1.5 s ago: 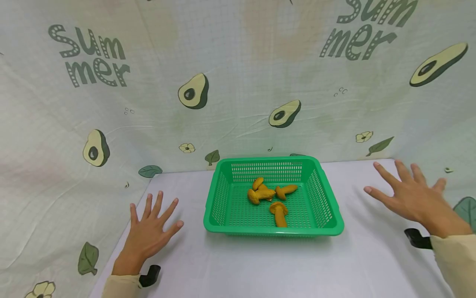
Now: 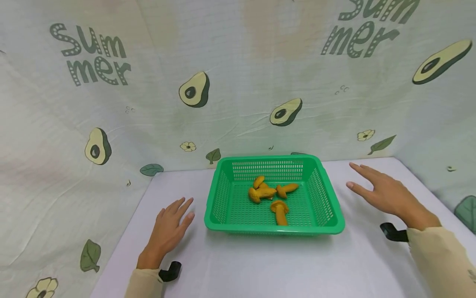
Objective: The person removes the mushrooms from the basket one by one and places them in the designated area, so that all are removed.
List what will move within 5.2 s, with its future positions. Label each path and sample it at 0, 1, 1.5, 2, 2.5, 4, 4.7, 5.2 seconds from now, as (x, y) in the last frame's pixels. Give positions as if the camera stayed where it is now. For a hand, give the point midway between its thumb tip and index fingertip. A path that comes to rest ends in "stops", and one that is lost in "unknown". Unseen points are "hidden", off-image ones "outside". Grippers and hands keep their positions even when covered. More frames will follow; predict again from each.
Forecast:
left hand: (192, 209) (202, 198) (202, 196) (205, 194) (211, 197) stops
right hand: (354, 175) (347, 172) (335, 165) (317, 164) (297, 171) (280, 196) (283, 204) (282, 206)

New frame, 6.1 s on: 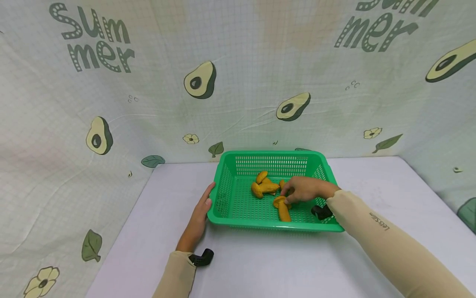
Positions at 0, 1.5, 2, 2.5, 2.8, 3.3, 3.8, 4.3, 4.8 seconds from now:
yellow mushroom: (283, 209) (278, 194) (281, 189) (284, 187) (286, 184) (294, 178) (303, 172) (320, 171) (332, 177)
right hand: (285, 203) (278, 184) (280, 179) (280, 175) (282, 174) (290, 167) (301, 160) (319, 158) (333, 163)

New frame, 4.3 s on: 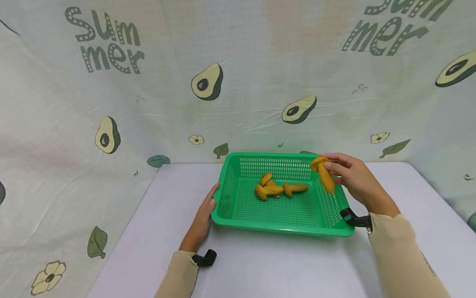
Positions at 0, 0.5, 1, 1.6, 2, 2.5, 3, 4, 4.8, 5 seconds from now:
yellow mushroom: (325, 175) (337, 180) (345, 182) (351, 183) (356, 183) (360, 184) (362, 185) (363, 189) (363, 193) (362, 195)
right hand: (325, 161) (339, 167) (346, 169) (353, 171) (359, 170) (362, 170) (365, 172) (367, 179) (368, 184) (368, 186)

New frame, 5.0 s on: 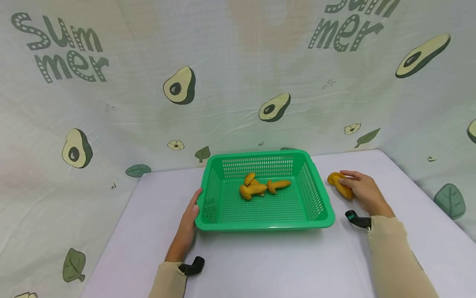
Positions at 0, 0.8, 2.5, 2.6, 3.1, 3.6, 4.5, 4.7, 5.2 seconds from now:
right hand: (345, 176) (345, 177) (349, 178) (349, 178) (353, 178) (353, 177) (355, 169) (351, 167) (346, 165)

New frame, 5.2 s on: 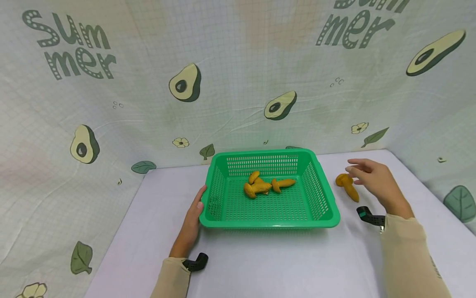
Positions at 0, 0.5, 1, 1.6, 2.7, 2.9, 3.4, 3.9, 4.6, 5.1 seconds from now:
right hand: (352, 165) (345, 162) (333, 159) (317, 155) (285, 157) (283, 158) (279, 164) (278, 172) (278, 181) (277, 184)

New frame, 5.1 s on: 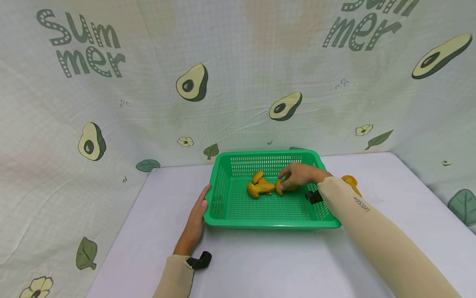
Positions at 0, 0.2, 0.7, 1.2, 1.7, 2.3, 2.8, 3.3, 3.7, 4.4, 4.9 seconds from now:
yellow mushroom: (286, 186) (287, 187) (289, 189) (289, 189) (288, 184) (286, 178) (285, 177) (285, 176) (285, 171) (295, 165) (300, 159)
right hand: (282, 184) (281, 185) (283, 187) (284, 188) (283, 183) (281, 175) (281, 173) (281, 172) (281, 166) (292, 159) (298, 153)

